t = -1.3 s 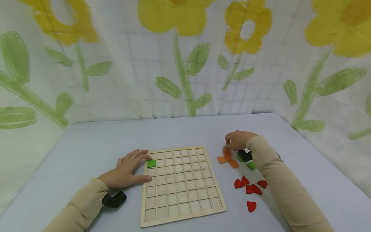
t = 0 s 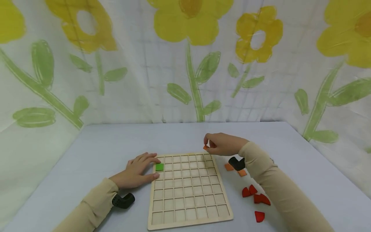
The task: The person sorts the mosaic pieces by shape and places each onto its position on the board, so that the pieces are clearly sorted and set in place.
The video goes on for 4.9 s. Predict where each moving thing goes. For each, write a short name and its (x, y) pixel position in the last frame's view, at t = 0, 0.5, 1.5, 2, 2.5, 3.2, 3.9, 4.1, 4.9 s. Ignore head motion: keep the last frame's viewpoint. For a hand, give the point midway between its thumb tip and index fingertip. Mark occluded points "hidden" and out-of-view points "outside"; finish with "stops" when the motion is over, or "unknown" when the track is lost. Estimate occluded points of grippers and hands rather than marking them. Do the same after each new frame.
green square tile: (249, 164) (249, 164) (249, 164) (249, 164) (249, 164) (249, 162) (222, 153) (202, 155) (178, 165)
orange square tile: (206, 148) (176, 165) (168, 165) stops
right hand: (203, 149) (173, 166) (165, 166) (211, 151) (247, 164) (247, 165) (219, 156) (198, 158) (176, 167)

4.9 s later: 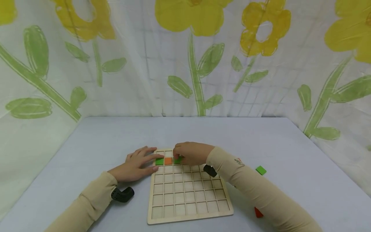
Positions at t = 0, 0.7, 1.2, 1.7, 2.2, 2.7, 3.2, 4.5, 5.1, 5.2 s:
green square tile: (261, 170) (261, 170) (261, 170) (261, 170) (261, 172) (233, 162) (207, 152) (186, 160) stops
right hand: (176, 162) (185, 158) (234, 157) (254, 167) (254, 170) (245, 160) (201, 155) (183, 158) (227, 159) (228, 160)

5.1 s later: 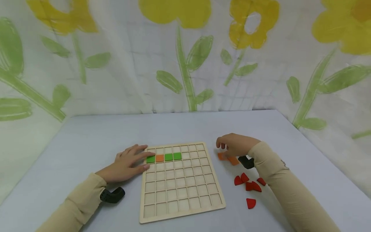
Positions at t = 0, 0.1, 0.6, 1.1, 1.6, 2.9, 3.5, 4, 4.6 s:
orange square tile: (221, 156) (221, 156) (221, 155) (220, 152) (191, 155) (186, 155) stops
right hand: (218, 154) (219, 155) (219, 156) (217, 153) (189, 158) (182, 158) (214, 151) (224, 156) (223, 151)

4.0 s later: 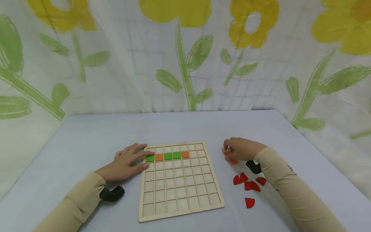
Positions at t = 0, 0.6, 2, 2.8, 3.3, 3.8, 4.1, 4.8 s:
orange square tile: (228, 154) (228, 150) (193, 154) stops
orange square tile: (234, 161) (234, 161) hidden (235, 159) (234, 161) (221, 156) (214, 155) (203, 154)
right hand: (223, 156) (223, 150) (192, 157) (232, 162) (232, 164) (222, 157) (212, 155) (201, 156)

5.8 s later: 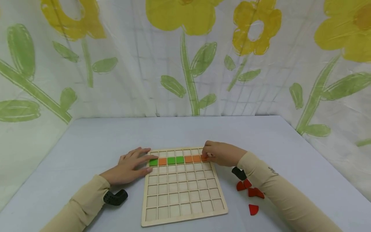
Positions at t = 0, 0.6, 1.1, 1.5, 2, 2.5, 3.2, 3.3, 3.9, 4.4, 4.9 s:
red quarter-circle tile: hidden hidden (264, 186) (259, 180) (255, 181) (247, 170) (162, 165) (159, 165) (154, 169) stops
right hand: (204, 161) (241, 181) (261, 190) (254, 185) (253, 187) (242, 175) (160, 169) (156, 171) (154, 164) (157, 174) (175, 173)

